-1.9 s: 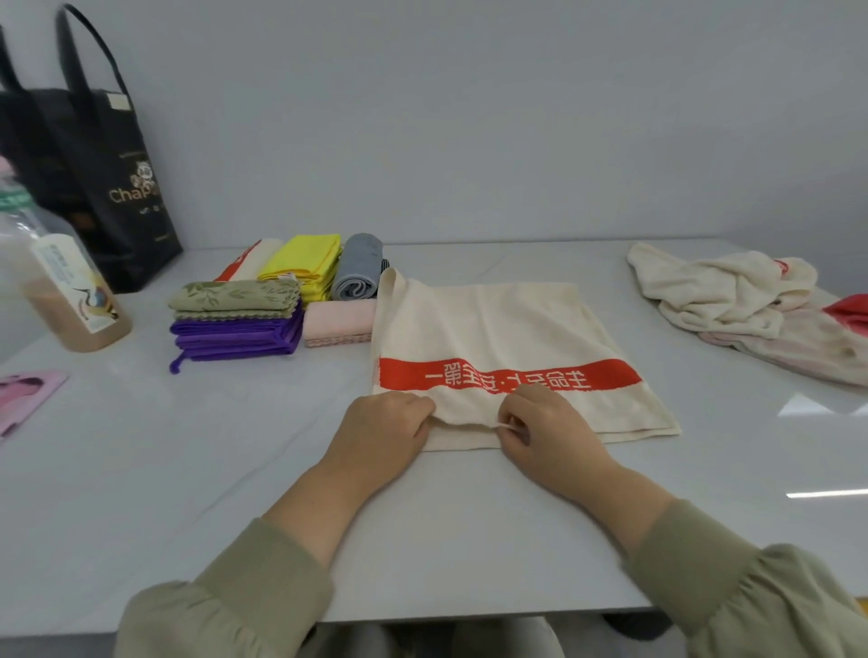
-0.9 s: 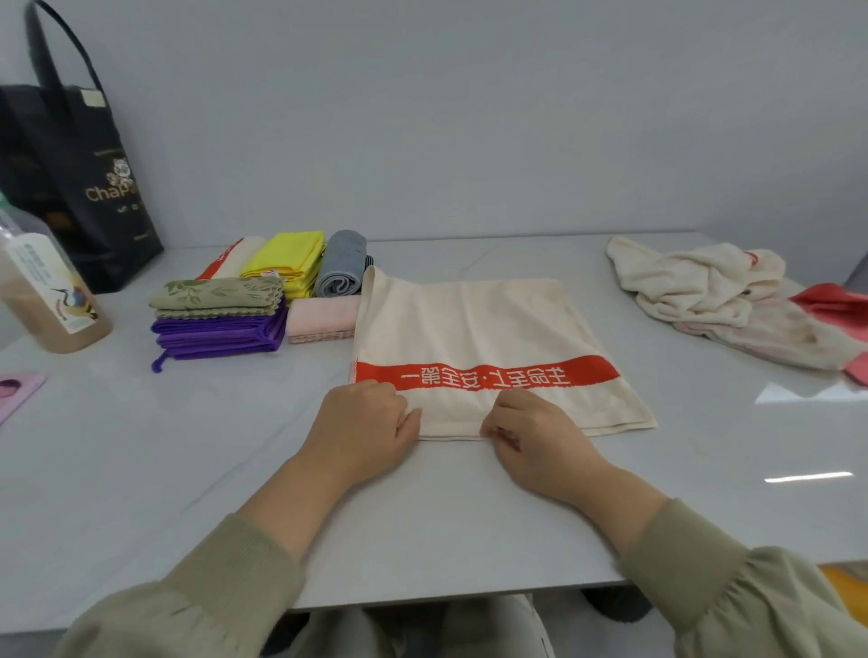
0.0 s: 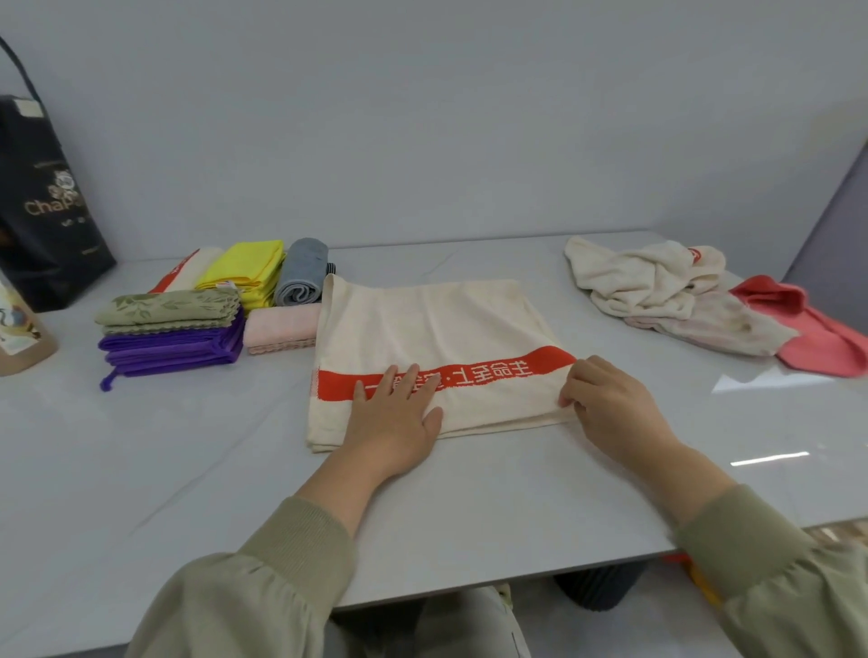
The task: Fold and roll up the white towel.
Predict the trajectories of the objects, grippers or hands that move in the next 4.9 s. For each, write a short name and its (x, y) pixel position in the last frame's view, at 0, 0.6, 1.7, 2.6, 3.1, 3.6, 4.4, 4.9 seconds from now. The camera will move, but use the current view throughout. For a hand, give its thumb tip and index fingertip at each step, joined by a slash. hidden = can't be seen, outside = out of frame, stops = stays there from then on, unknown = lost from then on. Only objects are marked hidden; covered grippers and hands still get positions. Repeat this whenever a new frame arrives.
white towel with red stripe: (437, 358) (464, 400) (459, 401) (454, 400) (477, 399) (523, 393) (529, 365) (529, 365)
folded pink towel: (282, 328) (282, 328) (282, 328) (282, 328) (282, 328) (282, 328) (268, 328) (249, 323)
left hand: (437, 403)/(435, 367) (463, 364)/(463, 357) (487, 384)/(476, 348) (612, 468)/(595, 481) (530, 418)/(544, 418) (427, 395)/(430, 370) (267, 343)/(281, 339) (285, 383)/(289, 370)
right hand: (591, 410)/(571, 410) (566, 361)/(557, 376) (522, 352)/(525, 329) (605, 348)/(586, 345) (557, 381)/(542, 357) (454, 362)/(453, 340) (332, 363)/(333, 373) (351, 330)/(337, 325)

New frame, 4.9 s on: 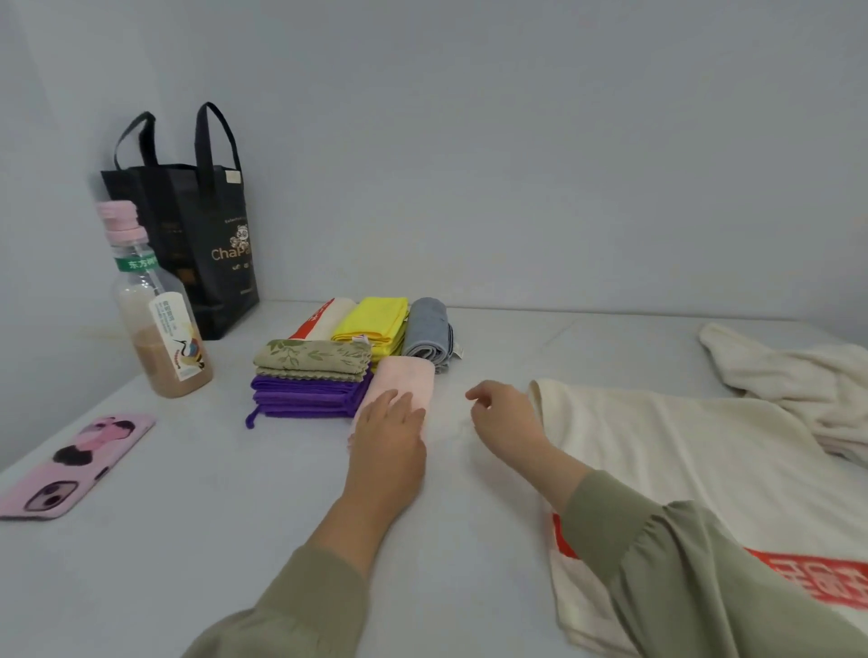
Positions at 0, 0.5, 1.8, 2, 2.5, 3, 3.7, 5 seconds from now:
white towel with red stripe: (705, 495) (683, 520) (597, 513) (590, 513) (656, 562) (609, 563) (615, 535) (613, 452)
left hand: (412, 450)/(416, 437) (499, 404)/(490, 431) (533, 425)/(524, 396) (534, 418)/(532, 385) (572, 442)/(550, 415) (523, 427)/(510, 410) (457, 392)/(447, 378) (503, 479)/(525, 488)
right hand: (485, 406)/(468, 397) (536, 456)/(542, 423) (678, 418)/(688, 400) (642, 427)/(625, 391) (708, 488)/(727, 505) (639, 442)/(643, 420) (684, 396)/(690, 398) (761, 448)/(742, 438)

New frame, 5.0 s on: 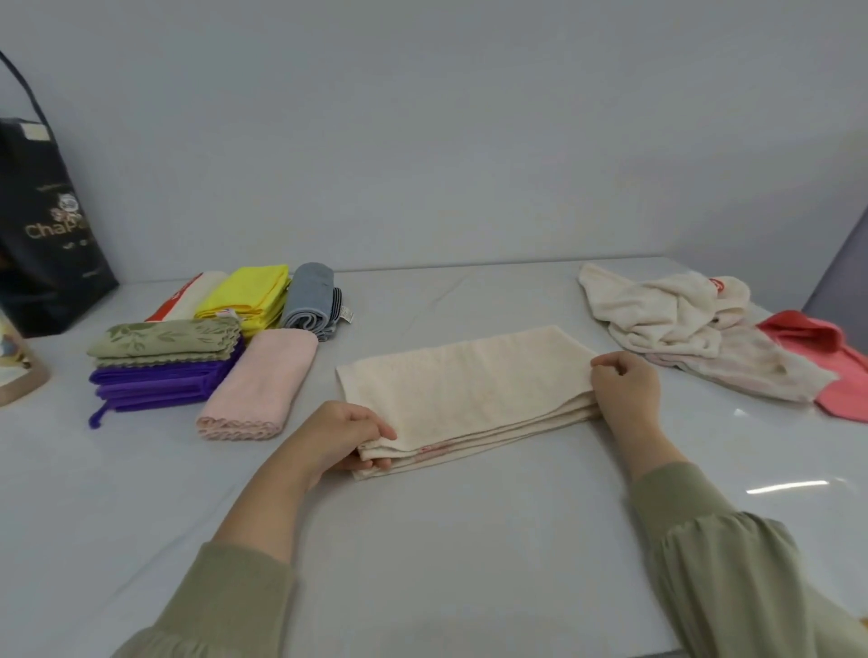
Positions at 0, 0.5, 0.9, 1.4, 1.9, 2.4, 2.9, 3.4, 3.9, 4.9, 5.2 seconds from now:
white towel with red stripe: (475, 393) (481, 405) (486, 414) (491, 424) (493, 432) (481, 443) (455, 451) (479, 501) (477, 480) (468, 462) (474, 483)
left hand: (373, 437)/(395, 442) (358, 434)/(390, 440) (356, 436)/(397, 434) (370, 417)/(383, 413) (344, 400)/(331, 369) (426, 417)/(424, 382) (418, 419)/(393, 422) (425, 404)/(413, 373) (388, 371)/(372, 374) (379, 366)/(399, 354) (386, 366)/(390, 386)
right hand: (606, 371)/(592, 365) (620, 392)/(602, 389) (618, 424)/(614, 424) (477, 372)/(479, 347) (447, 407)/(450, 370) (482, 401)/(487, 369) (492, 411)/(509, 405) (452, 406)/(450, 376) (485, 368)/(500, 363) (507, 355)/(504, 363) (511, 341)/(506, 364)

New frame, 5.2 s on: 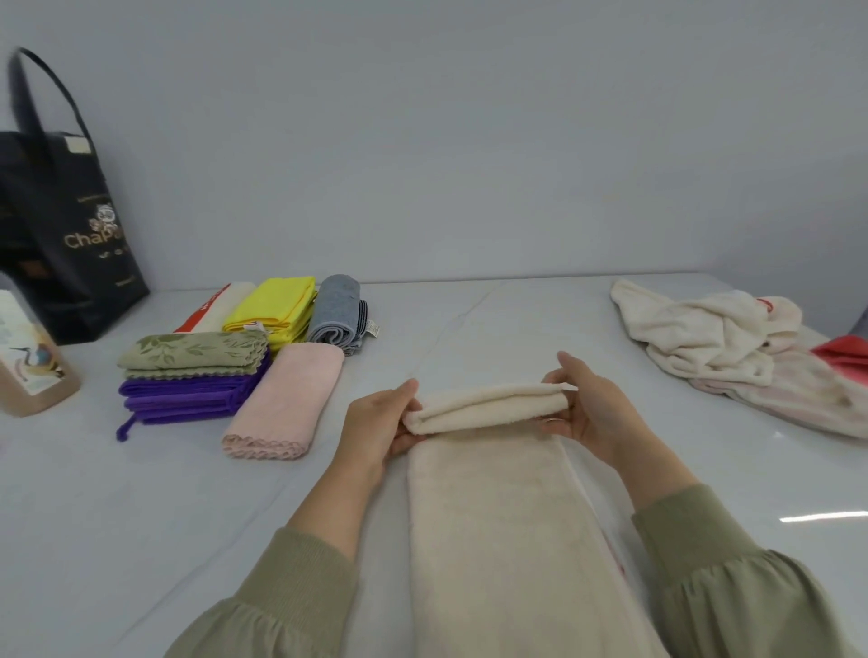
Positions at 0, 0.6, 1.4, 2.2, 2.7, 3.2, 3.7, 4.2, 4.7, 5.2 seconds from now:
white towel with red stripe: (509, 516) (508, 529) (493, 510) (500, 530) (490, 476) (502, 483) (476, 432) (485, 452) (483, 442) (372, 374)
left hand: (416, 386)/(420, 407) (428, 434)/(414, 404) (408, 431)/(416, 416) (425, 459)/(415, 442) (421, 437)/(415, 421) (426, 455)/(418, 426) (407, 444)/(413, 420) (466, 433)/(458, 419) (467, 461)/(459, 406) (363, 428)/(373, 383)
right hand: (548, 363)/(543, 388) (532, 425)/(532, 396) (539, 430)/(527, 412) (523, 444)/(526, 423) (546, 426)/(536, 412) (534, 433)/(536, 410) (547, 431)/(533, 402) (517, 414)/(539, 449) (506, 410)/(507, 380) (449, 386)/(467, 355)

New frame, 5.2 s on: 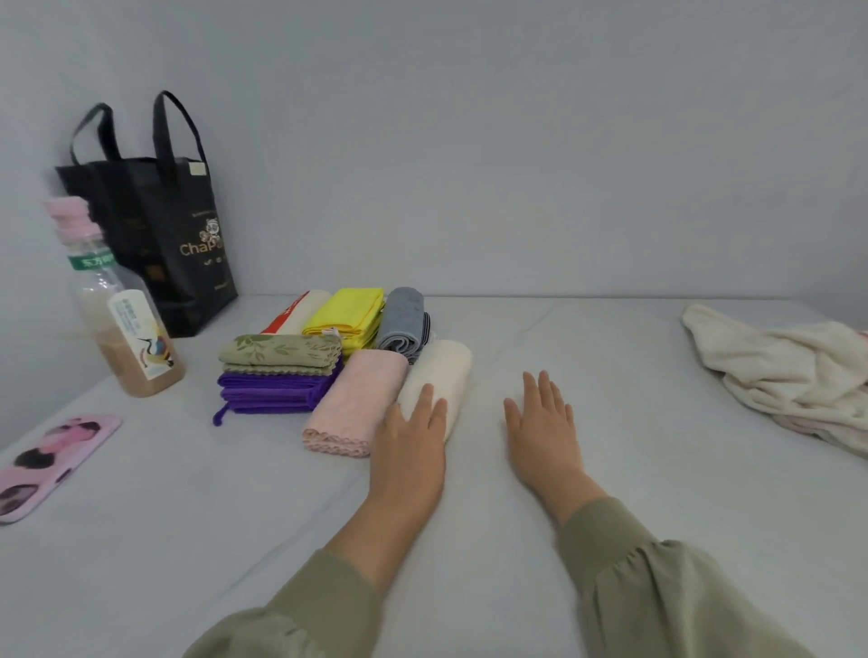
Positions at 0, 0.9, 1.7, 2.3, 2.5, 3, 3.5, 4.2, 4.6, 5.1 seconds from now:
white towel with red stripe: (437, 383) (408, 377) stops
white towel with red stripe and red lettering: (787, 366) (787, 366) (802, 347) (596, 429) (578, 489) (592, 531) (598, 532) (591, 531) (585, 518) (589, 535)
left hand: (427, 433)/(438, 391) (524, 422)/(526, 376) (558, 402)/(550, 369) (554, 417)/(543, 442) (531, 401)/(537, 399) (578, 447)/(583, 461) (515, 383)/(515, 367) (559, 444)/(574, 442) (553, 418)/(533, 426) (544, 428)/(534, 441)
right hand: (511, 400)/(529, 371) (580, 413)/(586, 390) (673, 393)/(680, 355) (589, 428)/(589, 422) (594, 434)/(615, 481) (627, 436)/(664, 403) (620, 464)/(613, 454) (597, 439)/(603, 443) (661, 406)/(645, 425) (600, 416)/(608, 374)

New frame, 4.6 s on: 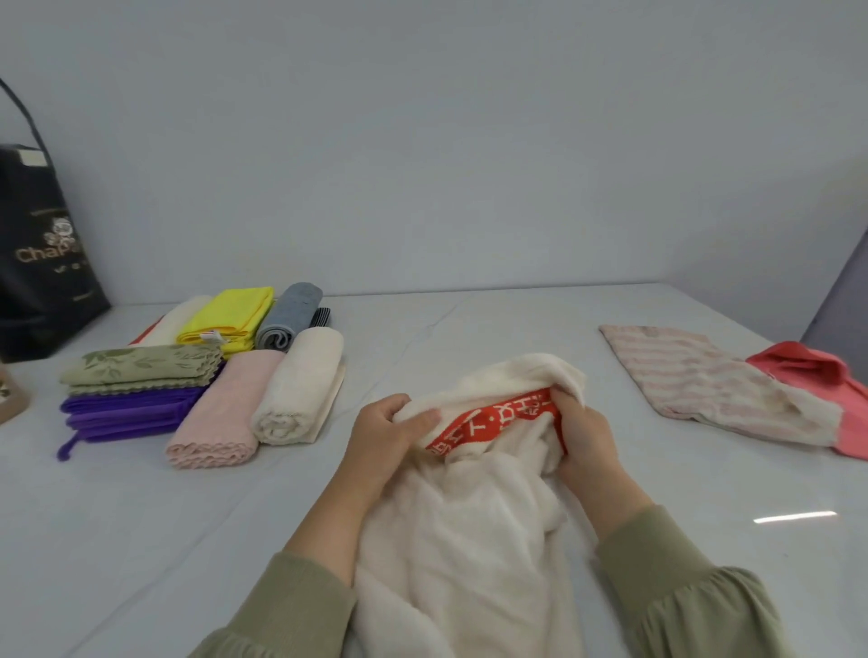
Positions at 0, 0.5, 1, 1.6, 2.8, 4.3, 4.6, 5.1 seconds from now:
white towel with red stripe and red lettering: (468, 509) (470, 525) (466, 524) (453, 478) hidden (511, 406) (506, 438) (466, 429)
left hand: (442, 412)/(423, 422) (438, 422)/(428, 436) (436, 459)/(409, 457) (404, 309)/(418, 314) unknown
right hand: (547, 388)/(535, 409) (490, 405)/(497, 363) (525, 406)/(519, 404) (513, 307)/(510, 315) unknown

